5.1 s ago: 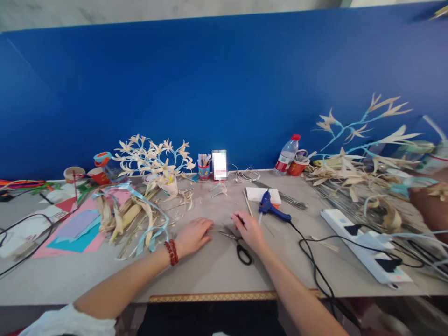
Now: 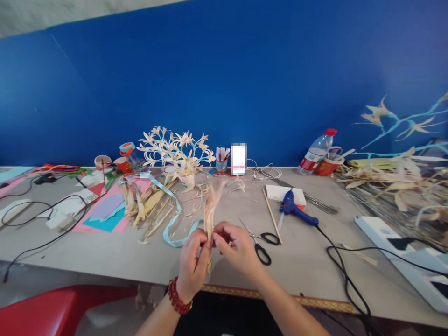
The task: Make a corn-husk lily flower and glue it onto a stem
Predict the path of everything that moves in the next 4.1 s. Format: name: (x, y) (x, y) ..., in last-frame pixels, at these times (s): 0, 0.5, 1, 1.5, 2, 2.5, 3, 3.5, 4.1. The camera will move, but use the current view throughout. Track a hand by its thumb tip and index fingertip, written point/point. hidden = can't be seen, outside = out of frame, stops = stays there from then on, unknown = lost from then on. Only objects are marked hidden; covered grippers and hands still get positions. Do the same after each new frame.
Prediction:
wide dried corn husk: (209, 222) (211, 220) (213, 227) (212, 229) (212, 230) (206, 234) (205, 234) (158, 251) (168, 200)
left hand: (207, 243)/(210, 250) (211, 236)/(206, 222) (212, 236)/(207, 219) (213, 237)/(209, 219) (211, 240)/(207, 219) (210, 241)/(210, 224) (208, 242)/(206, 225) (170, 243)/(161, 224) (196, 224)/(198, 218)
right hand: (215, 237)/(213, 240) (218, 240)/(218, 245) (215, 243)/(216, 243) (218, 242)/(217, 246) (216, 242)/(218, 249) (216, 243)/(217, 248) (218, 243)/(218, 247) (256, 222)/(257, 225) (240, 237)/(242, 243)

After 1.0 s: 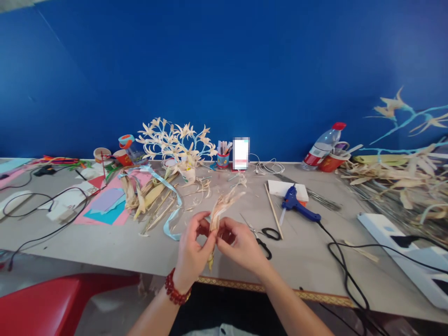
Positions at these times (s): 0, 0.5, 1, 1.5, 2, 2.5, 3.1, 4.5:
wide dried corn husk: (215, 222) (214, 224) (213, 225) (208, 229) (206, 229) (158, 246) (166, 194) (166, 194)
narrow corn husk strip: hidden hidden hidden hidden hidden (240, 217) (244, 220) (220, 213)
left hand: (213, 230)/(209, 214) (214, 232)/(210, 214) (213, 235)/(208, 213) (212, 235)/(211, 219) (209, 236)/(208, 220) (171, 237)/(162, 218) (197, 219)/(200, 213) (228, 239)/(229, 247)
right hand: (217, 238)/(217, 237) (220, 237)/(219, 241) (217, 237)/(219, 243) (217, 238)/(218, 243) (219, 238)/(219, 241) (258, 218)/(259, 221) (242, 232)/(244, 238) (232, 241)/(230, 240)

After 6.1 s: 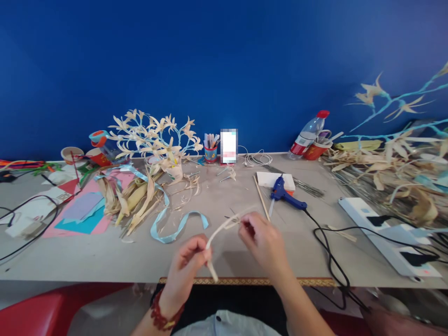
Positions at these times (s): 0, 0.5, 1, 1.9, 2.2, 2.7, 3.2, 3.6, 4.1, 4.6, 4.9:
narrow corn husk strip: (214, 234) (172, 215) (198, 207) (240, 187) (249, 193) (246, 192) (245, 188) (249, 199) (247, 203) (237, 201) (234, 202)
thin corn husk sliver: (239, 220) (325, 274) hidden hidden hidden hidden hidden hidden hidden hidden hidden
wooden stick: (261, 197) (261, 197) (261, 197) (260, 179) (230, 189) (217, 186) (217, 191) (217, 192) (217, 190) (226, 188) (220, 190)
left hand: (207, 250)/(205, 261) (179, 236)/(180, 238) (203, 229)/(204, 237) (220, 202)/(220, 201) (224, 203)/(220, 201) (220, 202)/(220, 206) (221, 205)/(221, 210) (221, 205)/(221, 210) (219, 207)/(221, 211) stops
right hand: (244, 225)/(242, 226) (324, 280)/(326, 288) (305, 295)/(317, 315) (267, 197)/(268, 198) (240, 201)/(239, 202) (226, 201)/(224, 206) (225, 202)/(227, 217) (223, 205)/(225, 219) (223, 204)/(224, 219) (231, 204)/(232, 219) (226, 207)/(228, 219)

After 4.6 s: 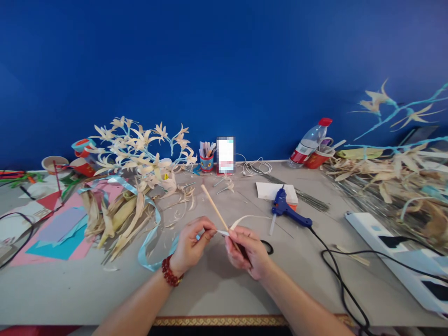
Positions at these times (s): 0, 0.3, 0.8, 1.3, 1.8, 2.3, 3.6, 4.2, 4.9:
narrow corn husk strip: (235, 224) (233, 225) (223, 233) (229, 225) (222, 234) (227, 226) (232, 224) (224, 242) (228, 242)
wooden stick: (222, 219) (214, 219) (219, 222) (213, 223) (219, 225) (215, 228) (221, 228) (220, 230) (222, 233)
left hand: (215, 231)/(217, 235) (214, 231)/(214, 237) (216, 233)/(217, 238) (215, 234)/(216, 240) (215, 234)/(215, 240) (217, 238)/(219, 243) (215, 240)/(221, 232) stops
right hand: (229, 229)/(230, 247) (223, 232)/(225, 246) (226, 230)/(230, 251) (219, 234)/(225, 252) (225, 230)/(231, 253) (223, 235)/(230, 255) (227, 236)/(236, 257) (228, 238)/(240, 261) (231, 243)/(241, 264)

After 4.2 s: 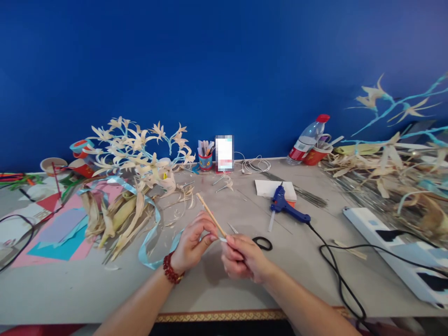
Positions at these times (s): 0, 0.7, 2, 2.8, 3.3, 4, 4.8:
narrow corn husk strip: (223, 240) (227, 240) (238, 222) (231, 223) (228, 221) (225, 227) (225, 233)
wooden stick: (219, 228) (220, 231) (224, 218) (224, 216) (215, 224) (215, 229) (228, 222)
left hand: (214, 236)/(216, 239) (215, 240)/(215, 241) (218, 235)/(216, 237) (216, 234)/(218, 236) (215, 234)/(218, 235) (213, 235)/(218, 236) (209, 227)/(211, 228)
right hand: (227, 236)/(240, 258) (230, 241)/(240, 261) (224, 232)/(225, 244) (228, 228)/(227, 240) (220, 233)/(224, 248) (223, 237)/(231, 259) (238, 230)/(246, 254)

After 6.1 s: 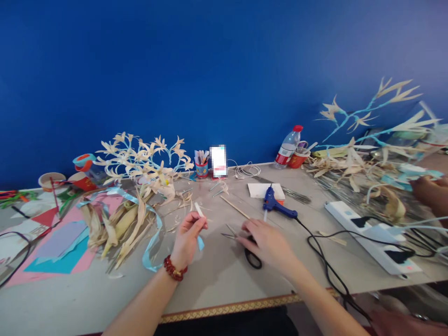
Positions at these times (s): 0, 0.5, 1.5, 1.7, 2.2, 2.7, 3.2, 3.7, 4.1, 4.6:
narrow corn husk strip: (199, 211) (197, 212) (201, 215) (202, 215) (203, 216) (207, 218) (211, 221) (209, 223) (209, 224) (218, 235)
black-handled scissors: (244, 242) (248, 244) (215, 243) (217, 244) (221, 238) (226, 217) (218, 233) (213, 240) (216, 237) (229, 222)
left hand: (204, 218)/(202, 220) (198, 215)/(197, 216) (205, 220)/(204, 222) (205, 220)/(204, 223) (207, 222)/(206, 226) (204, 222)/(205, 219) (209, 224)/(210, 228) (209, 226)/(211, 230) (209, 224)/(212, 228) (217, 234)/(219, 233)
right hand: (240, 239)/(243, 235) (258, 247)/(258, 246) (214, 254)/(222, 258) (214, 253)/(223, 258) (216, 248)/(224, 248) (218, 232)/(225, 226) (213, 242)/(220, 241) (209, 252)/(219, 253) (212, 248)/(223, 254) (220, 237)/(226, 229)

